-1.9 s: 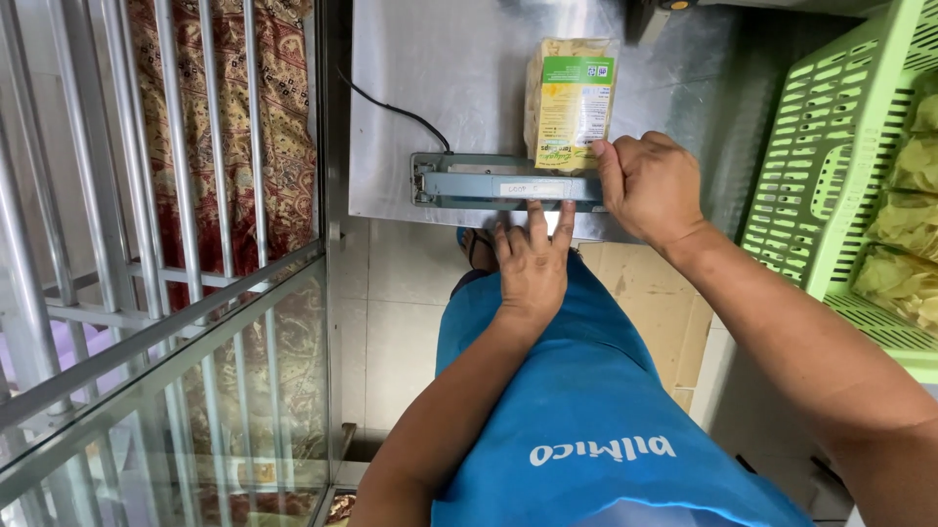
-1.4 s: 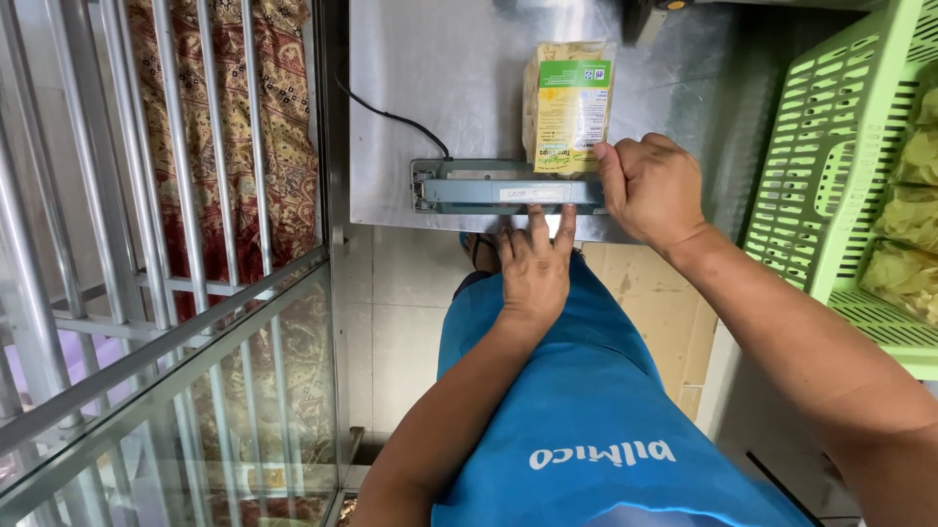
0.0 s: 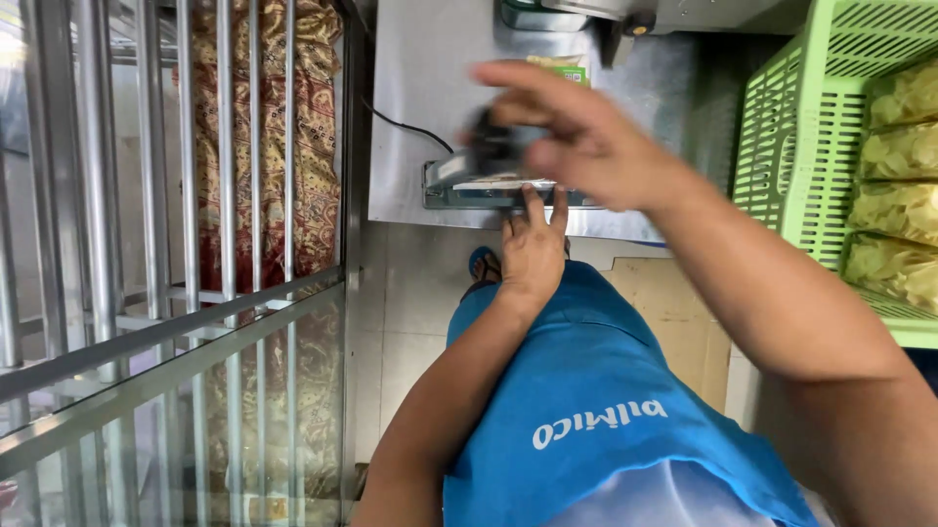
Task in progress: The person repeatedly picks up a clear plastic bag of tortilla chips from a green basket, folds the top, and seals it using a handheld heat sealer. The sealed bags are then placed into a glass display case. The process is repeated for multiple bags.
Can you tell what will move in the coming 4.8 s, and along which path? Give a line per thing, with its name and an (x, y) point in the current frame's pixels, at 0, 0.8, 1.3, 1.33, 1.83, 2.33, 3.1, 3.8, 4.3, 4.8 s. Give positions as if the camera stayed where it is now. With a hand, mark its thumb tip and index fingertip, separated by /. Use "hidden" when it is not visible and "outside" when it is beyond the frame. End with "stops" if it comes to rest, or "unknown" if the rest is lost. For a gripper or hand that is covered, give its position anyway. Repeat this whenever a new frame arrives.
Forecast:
chip bag with green and yellow label: (563, 73) (559, 106) (566, 109) (566, 109) (549, 97) (504, 46) outside hidden hidden hidden
chip bag with green and yellow label: (906, 94) (906, 94) (906, 94) (906, 94) (906, 94) (906, 94) (906, 94) (906, 94) (933, 96) (890, 123)
blue-grey heat sealer with hinged arm: (495, 179) (493, 192) (493, 192) (493, 192) (493, 192) (493, 192) (493, 192) (493, 192) (556, 184) (520, 204)
left hand: (540, 231)/(556, 193) (523, 195)/(523, 177) (610, 110)/(526, 83) (613, 110)/(527, 82) (566, 94)/(513, 70) (534, 80)/outside outside unknown
right hand: (519, 159)/(475, 87) (566, 190)/(561, 179) (580, 189)/(576, 185) (580, 189)/(576, 185) (590, 174)/(584, 169) (573, 173)/(574, 137) (540, 218)/(531, 203) outside outside outside

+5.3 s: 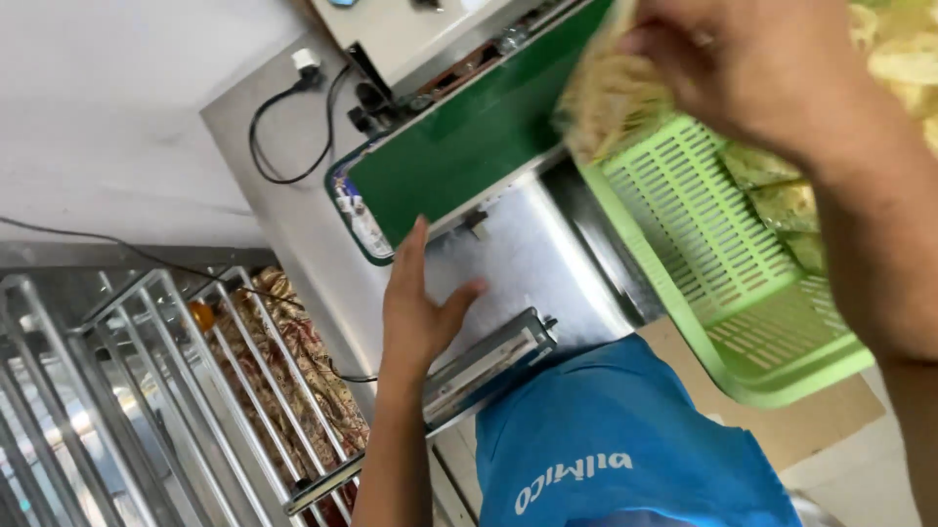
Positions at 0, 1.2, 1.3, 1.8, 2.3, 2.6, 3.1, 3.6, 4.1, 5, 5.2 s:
chip bag with green and yellow label: hidden (413, 148) (428, 148) (434, 144) (446, 146) (428, 148) (435, 148) (431, 148) (414, 142) (428, 147) (440, 158)
left hand: (482, 288)/(421, 225) (460, 177)/(332, 134) (459, 179)/(338, 127) (451, 177)/(362, 130) (476, 199)/(359, 137) (464, 183)/(353, 135) (454, 184)/(353, 137) (422, 181)/(357, 150) (407, 178)/(355, 156) (410, 177)/(403, 179) (426, 185)/(416, 186)

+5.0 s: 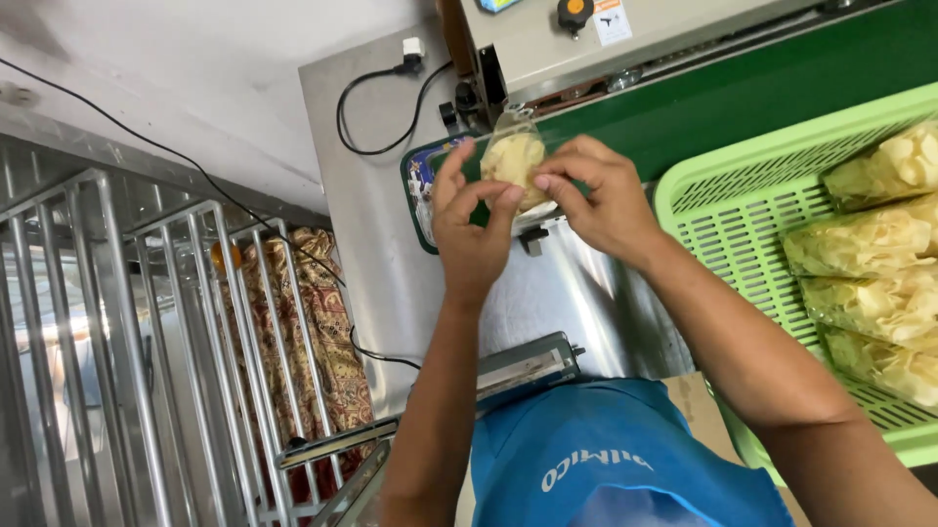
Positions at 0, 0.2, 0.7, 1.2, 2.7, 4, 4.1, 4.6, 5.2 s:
chip bag with green and yellow label: (516, 167) (525, 180) (534, 188) (539, 189) (540, 197) (535, 199) (533, 199) (543, 203) (535, 197)
left hand: (520, 192)/(510, 192) (533, 203)/(521, 202) (533, 191)/(523, 187) (539, 184)/(529, 183) (520, 170)/(503, 147) (538, 190)/(535, 188) (534, 189)/(531, 185) (538, 189)/(526, 197) (521, 185)/(522, 181)
right hand: (540, 184)/(535, 182) (543, 198)/(543, 192) (537, 189)/(539, 181) (541, 184)/(543, 178) (540, 173)/(543, 151) (536, 180)/(533, 176) (532, 182)/(531, 180) (543, 187)/(541, 178) (556, 173)/(553, 176)

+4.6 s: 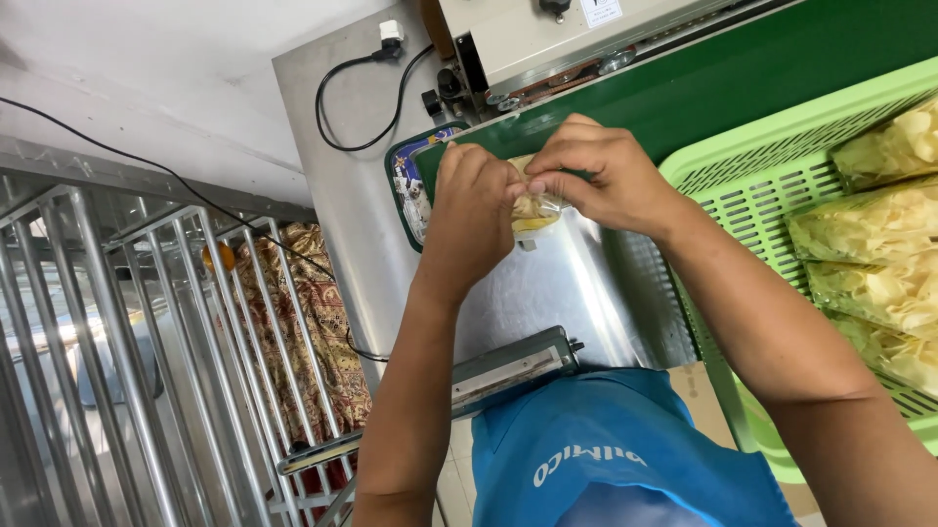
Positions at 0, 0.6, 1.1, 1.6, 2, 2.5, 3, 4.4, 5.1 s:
chip bag with green and yellow label: (531, 199) (522, 194) (518, 200) (535, 265) (508, 342) (479, 336) (475, 332) (480, 349) (477, 343)
left hand: (525, 183)/(514, 190) (506, 181)/(507, 177) (493, 182)/(495, 175) (507, 262)/(513, 255) (488, 330)/(490, 330) (486, 378)/(489, 380) (477, 381)/(487, 380) (514, 429)/(503, 408) (516, 421)/(508, 400)
right hand: (529, 184)/(526, 174) (543, 167)/(540, 170) (540, 165)/(535, 167) (556, 241)/(547, 240) (522, 318)/(513, 320) (521, 362)/(520, 365) (529, 365)/(511, 364) (517, 407)/(518, 396) (530, 399)/(527, 393)

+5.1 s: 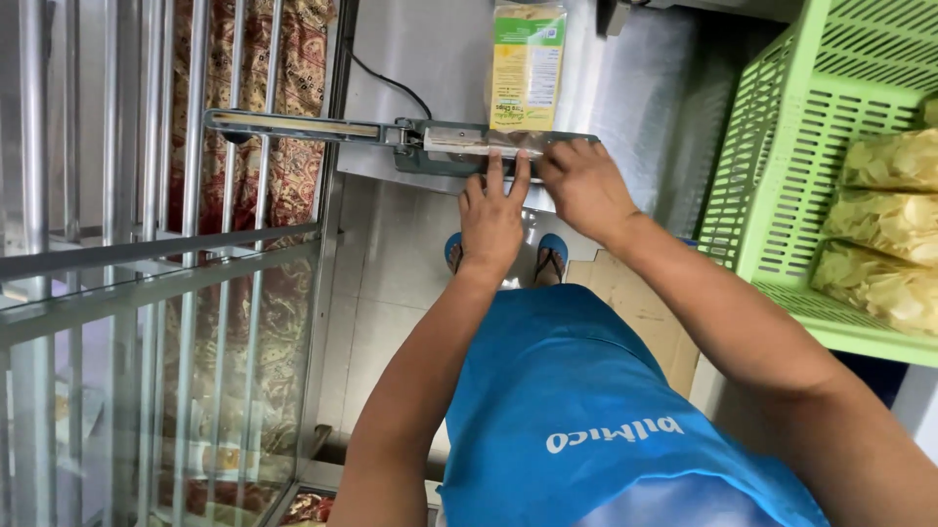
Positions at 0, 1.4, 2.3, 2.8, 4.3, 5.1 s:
blue-grey heat sealer with hinged arm: (466, 148) (465, 148) (495, 149) (495, 148) (495, 149) (479, 140)
left hand: (508, 196)/(523, 155) (497, 216)/(512, 185) (507, 208)/(522, 160) (508, 209)/(521, 162) (513, 204)/(524, 162) (508, 211)/(522, 157)
right hand: (544, 168)/(544, 161) (342, 152)/(321, 121) (543, 104)/(566, 124) (549, 100)/(564, 114) (556, 93)/(561, 110) (586, 88)/(570, 69)

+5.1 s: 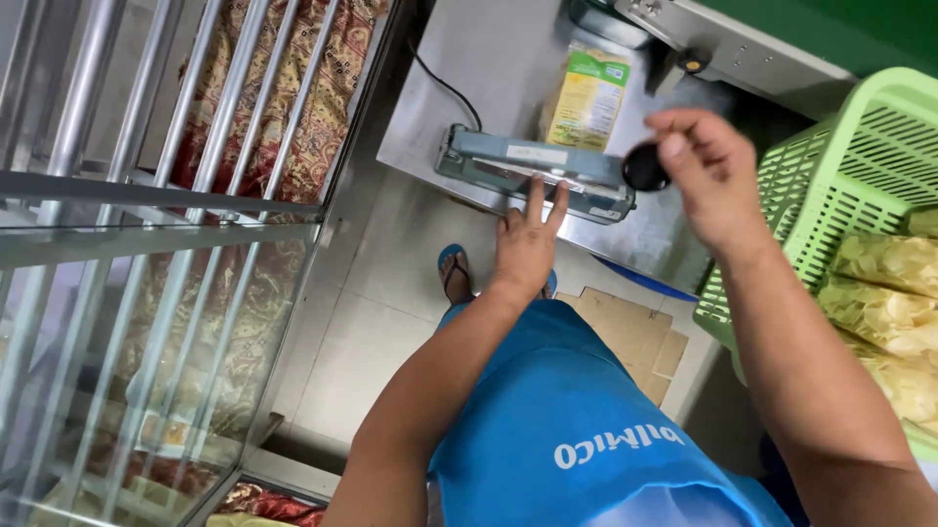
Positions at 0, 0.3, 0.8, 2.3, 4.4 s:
chip bag with green and yellow label: (588, 100) (586, 106) (582, 110) (578, 75) hidden
blue-grey heat sealer with hinged arm: (536, 164) (448, 135) (508, 157) (518, 158) hidden
left hand: (536, 236)/(563, 188) (532, 231)/(551, 200) (525, 247)/(538, 230) (581, 71)/(559, 54) unknown
right hand: (664, 141)/(647, 120) (427, 120)/(409, 59) (417, 132)/(407, 103) (603, 166)/(594, 162) (797, 237)/(804, 223)

